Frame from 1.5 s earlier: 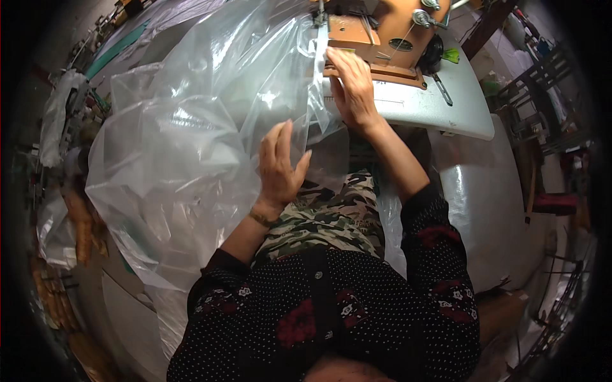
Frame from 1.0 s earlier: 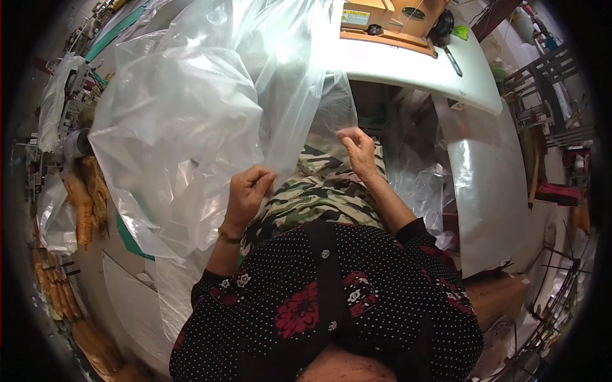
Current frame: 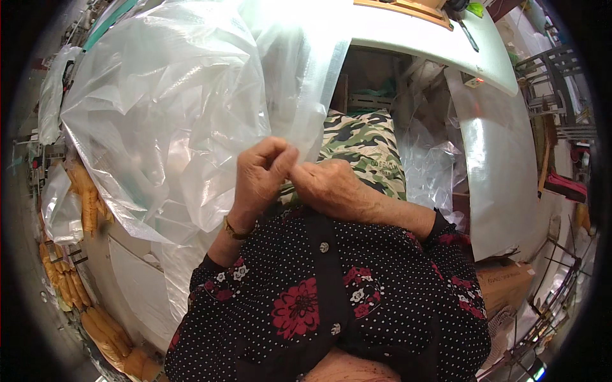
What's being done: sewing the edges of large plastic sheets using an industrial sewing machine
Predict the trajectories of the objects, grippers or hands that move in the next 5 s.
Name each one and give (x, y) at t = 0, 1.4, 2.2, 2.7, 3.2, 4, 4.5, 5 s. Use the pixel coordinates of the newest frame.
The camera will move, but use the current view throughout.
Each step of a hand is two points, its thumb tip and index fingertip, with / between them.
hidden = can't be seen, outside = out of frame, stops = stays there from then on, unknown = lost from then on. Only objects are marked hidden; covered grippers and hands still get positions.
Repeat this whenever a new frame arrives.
large translucent plastic sheet: (186, 105) (178, 111) (185, 130) (178, 100) (180, 84) (196, 64) (212, 44) (206, 22)
left hand: (295, 154)/(295, 158) (290, 140)/(294, 138) (289, 130)/(287, 126) (284, 138)/(288, 115) (289, 132)/(293, 107) (300, 129)/(306, 108) (310, 111)/(316, 97) (333, 34)/(333, 30)
right hand: (300, 184)/(303, 181) (308, 91)/(308, 87) (305, 109)/(306, 107) (293, 106)/(304, 94) (309, 86)/(321, 62) outside outside outside

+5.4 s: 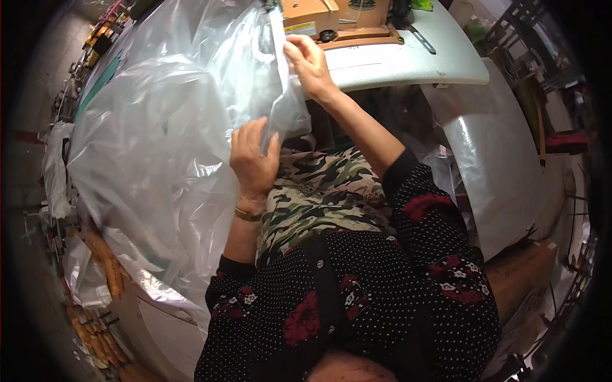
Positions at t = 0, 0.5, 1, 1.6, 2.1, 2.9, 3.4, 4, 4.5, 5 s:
large translucent plastic sheet: (172, 138) (171, 155) (174, 155) (175, 163) (173, 173) (137, 158) (157, 172) (165, 186) (170, 191) (167, 191)
left hand: (275, 137)/(266, 119) (258, 177)/(261, 180) (268, 142)/(272, 139) (269, 145)/(270, 143) (262, 138)/(269, 141) (256, 133)/(250, 131) (269, 133)/(270, 135) (275, 142)/(275, 141) (271, 145)/(256, 119) (268, 143)/(261, 127)
right hand: (284, 45)/(281, 41) (289, 141)/(294, 115) (284, 148)/(287, 128) (285, 140)/(283, 138) (276, 147)/(274, 145) (154, 178)/(151, 152) (278, 127)/(279, 118) (284, 129)/(275, 128) (280, 133)/(270, 132) (264, 121)/(262, 116)

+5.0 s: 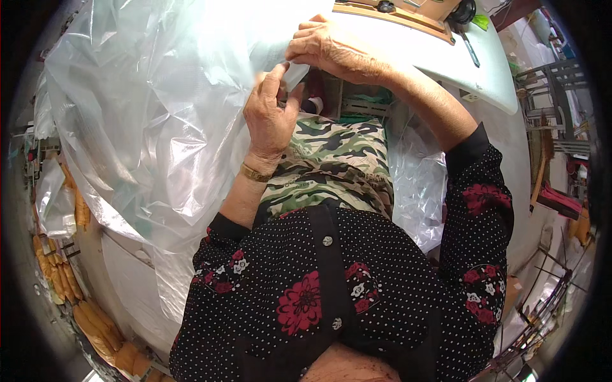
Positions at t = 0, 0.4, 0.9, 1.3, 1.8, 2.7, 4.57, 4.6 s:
large translucent plastic sheet: (158, 115) (152, 104) (153, 80) (166, 63) (180, 56) (165, 33) (165, 43) (166, 42)
left hand: (289, 88)/(289, 69) (271, 80)/(277, 50) (270, 79)/(286, 62) (297, 85)/(307, 80) (306, 89)/(315, 83) outside (328, 5)/outside (328, 3)/outside
right hand: (294, 63)/(292, 58) (284, 48)/(288, 40) (307, 21)/(305, 15) (326, 18)/(325, 6) outside/(336, 3) outside outside outside

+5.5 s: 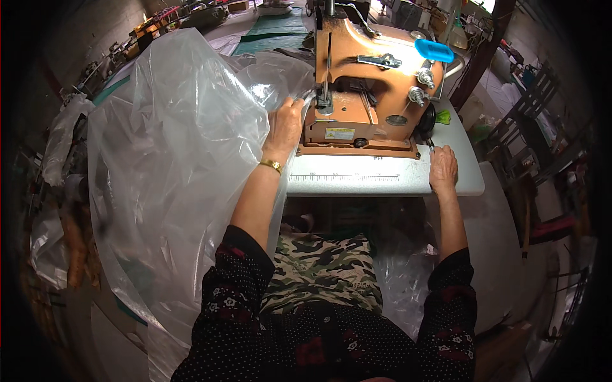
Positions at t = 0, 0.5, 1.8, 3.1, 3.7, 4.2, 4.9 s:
large translucent plastic sheet: (182, 172) (168, 185) (172, 182) (178, 196) stops
dark metal thread snips: (432, 147) (414, 173) (339, 145) (425, 147) stops
white sewing thread: hidden hidden (305, 74) (293, 76) (324, 119) (311, 133) (307, 130)
left hand: (296, 109)/(300, 102) (271, 117)/(271, 112) (268, 120)/(266, 116) (293, 97)/(298, 102) (334, 169)/(337, 167) (324, 187)/(322, 186) (316, 189)/(315, 187)
right hand: (433, 154)/(437, 154) (422, 177)/(422, 174) (343, 159)/(348, 144) (425, 151)/(431, 150) (436, 147)/(439, 145) (434, 110)/(436, 110) (426, 103)/(427, 107)

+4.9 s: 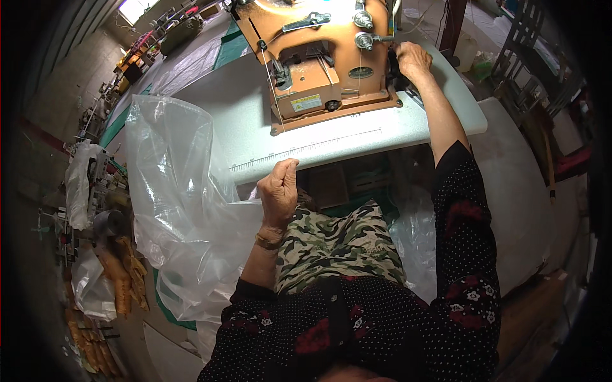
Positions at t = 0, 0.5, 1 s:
right hand: (399, 49)/(403, 53) (399, 51)/(406, 61) (400, 55)/(407, 67)

